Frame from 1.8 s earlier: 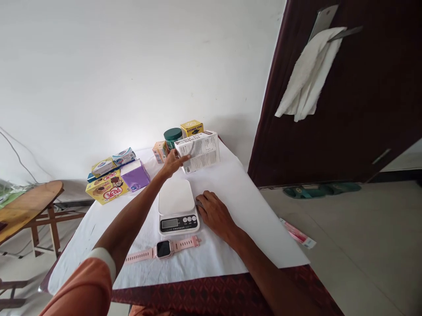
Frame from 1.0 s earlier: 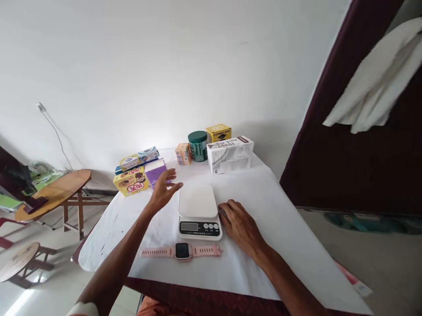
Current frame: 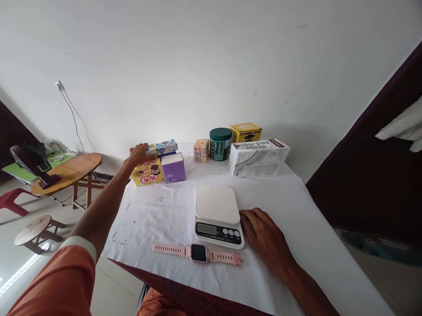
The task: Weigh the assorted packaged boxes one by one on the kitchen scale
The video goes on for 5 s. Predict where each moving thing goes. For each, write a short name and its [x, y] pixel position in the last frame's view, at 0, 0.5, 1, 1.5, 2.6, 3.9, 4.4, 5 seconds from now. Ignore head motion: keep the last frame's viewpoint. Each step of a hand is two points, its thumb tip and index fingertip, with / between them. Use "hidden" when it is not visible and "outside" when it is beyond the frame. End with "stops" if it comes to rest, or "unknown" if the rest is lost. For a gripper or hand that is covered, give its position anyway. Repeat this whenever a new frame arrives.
small yellow and white soap box: [149, 151] [161, 151] [222, 206] [217, 205] hidden [203, 138] stops
small blue and white soap box: [166, 147] [166, 147] [166, 147] [166, 147] [166, 147] [193, 168] [215, 199] [215, 198]
left hand: [157, 157]/[150, 147] [168, 162]/[162, 147] [232, 224]/[227, 198] [211, 217]/[214, 195] unknown

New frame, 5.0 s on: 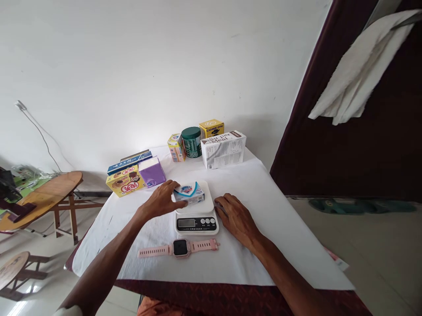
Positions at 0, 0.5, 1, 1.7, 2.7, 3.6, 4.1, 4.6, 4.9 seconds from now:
small blue and white soap box: [189, 193] [185, 125] [191, 126] [189, 129] stops
purple tissue pack: [152, 172] [152, 172] [152, 172] [152, 172] [184, 190] [185, 181] [194, 156] stops
left hand: [185, 202]/[182, 189] [186, 130]/[177, 128] [195, 130]/[184, 126] [155, 177]/[151, 163] [185, 194]/[180, 174] [183, 187]/[177, 174] [195, 159]/[187, 152] [178, 171]/[170, 158] [129, 179]/[111, 166]

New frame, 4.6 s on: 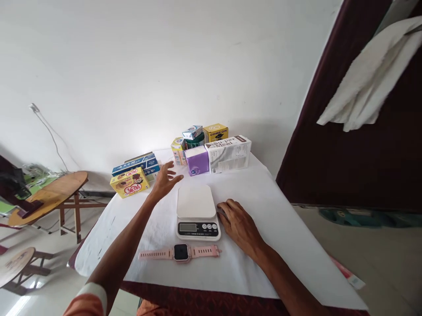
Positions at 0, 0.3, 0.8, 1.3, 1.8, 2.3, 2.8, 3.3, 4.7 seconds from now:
yellow chocolate snack box: [130, 183] [133, 181] [135, 185] [157, 190] [184, 198] [184, 198] [159, 167] [171, 168] [174, 168]
left hand: [180, 175]/[173, 162] [132, 180]/[116, 167] [131, 191]/[122, 184] [144, 199]/[141, 189] [171, 212]/[168, 191] [168, 210]/[167, 198] [155, 181]/[148, 177] [167, 173]/[161, 173] [137, 173]/[130, 162]

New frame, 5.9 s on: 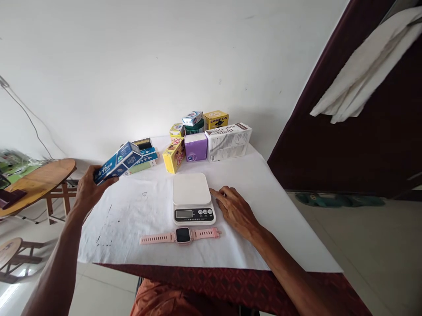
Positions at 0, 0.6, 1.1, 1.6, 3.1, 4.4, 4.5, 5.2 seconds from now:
blue toothpaste box: [117, 163] [183, 190] [184, 189] [184, 189] [258, 192] [258, 197] stops
blue toothpaste box: [142, 158] [142, 158] [142, 158] [142, 158] [142, 158] [140, 160] [137, 162] [185, 189]
left hand: [118, 178]/[105, 170] [176, 199]/[170, 187] [169, 189]/[164, 173] [169, 191]/[166, 175] [239, 187]/[249, 177] [133, 168]/[128, 162] [132, 169]/[126, 164] [172, 199]/[170, 188]
right hand: [220, 199]/[205, 190] [223, 195]/[214, 186] [227, 193]/[219, 186] [226, 194]/[219, 192] [230, 194]/[228, 197] [217, 199]/[215, 204] stops

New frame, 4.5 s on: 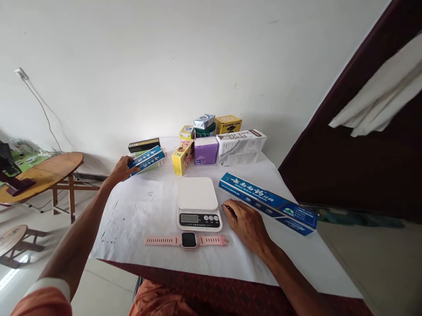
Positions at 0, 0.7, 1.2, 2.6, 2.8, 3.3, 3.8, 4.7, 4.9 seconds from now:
blue toothpaste box: [146, 161] [195, 193] [198, 194] [287, 196] [284, 194] [280, 199] stops
light green and white long box: [150, 167] [150, 167] [150, 167] [150, 167] [150, 167] [150, 167] [147, 164] [169, 177] [196, 191]
left hand: [140, 167]/[134, 161] [180, 202]/[179, 189] [184, 205]/[185, 183] [256, 195]/[264, 181] [256, 191]/[267, 179] [259, 198]/[268, 174] [145, 165]/[138, 155] [161, 188]/[157, 176] [183, 201]/[181, 186]
right hand: [226, 206]/[224, 210] [228, 206]/[223, 209] [228, 207]/[224, 211] [241, 237]/[242, 225] [242, 237]/[242, 225] [246, 238]/[244, 227] [242, 242]/[239, 227] [241, 237]/[240, 225] [242, 236]/[240, 226]

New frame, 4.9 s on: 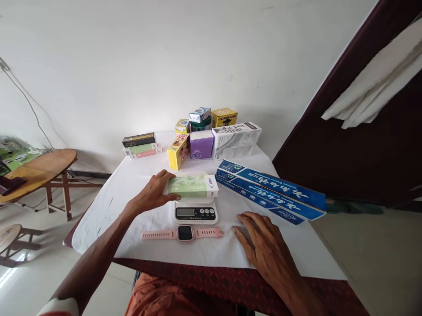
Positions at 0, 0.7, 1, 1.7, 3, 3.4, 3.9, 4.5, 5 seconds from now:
light green and white long box: [191, 185] [193, 187] [192, 182] [265, 173] [261, 172] stops
black and yellow slim box: [139, 140] [139, 140] [139, 140] [139, 140] [142, 139] [135, 136] [189, 183] [189, 184] [211, 162]
left hand: [179, 196]/[177, 181] [184, 198]/[184, 176] [184, 192]/[183, 176] [245, 175]/[254, 159] [141, 146]/[140, 138] [133, 146]/[131, 137] [182, 189]/[186, 178] [182, 194]/[186, 175] [200, 172]/[204, 155]
right hand: [237, 227]/[235, 217] [239, 226]/[236, 217] [240, 225]/[237, 218] [242, 225]/[239, 217] [222, 214]/[211, 199] [220, 214]/[209, 200] [224, 214]/[216, 198] [224, 214]/[214, 204] [224, 214]/[217, 207]

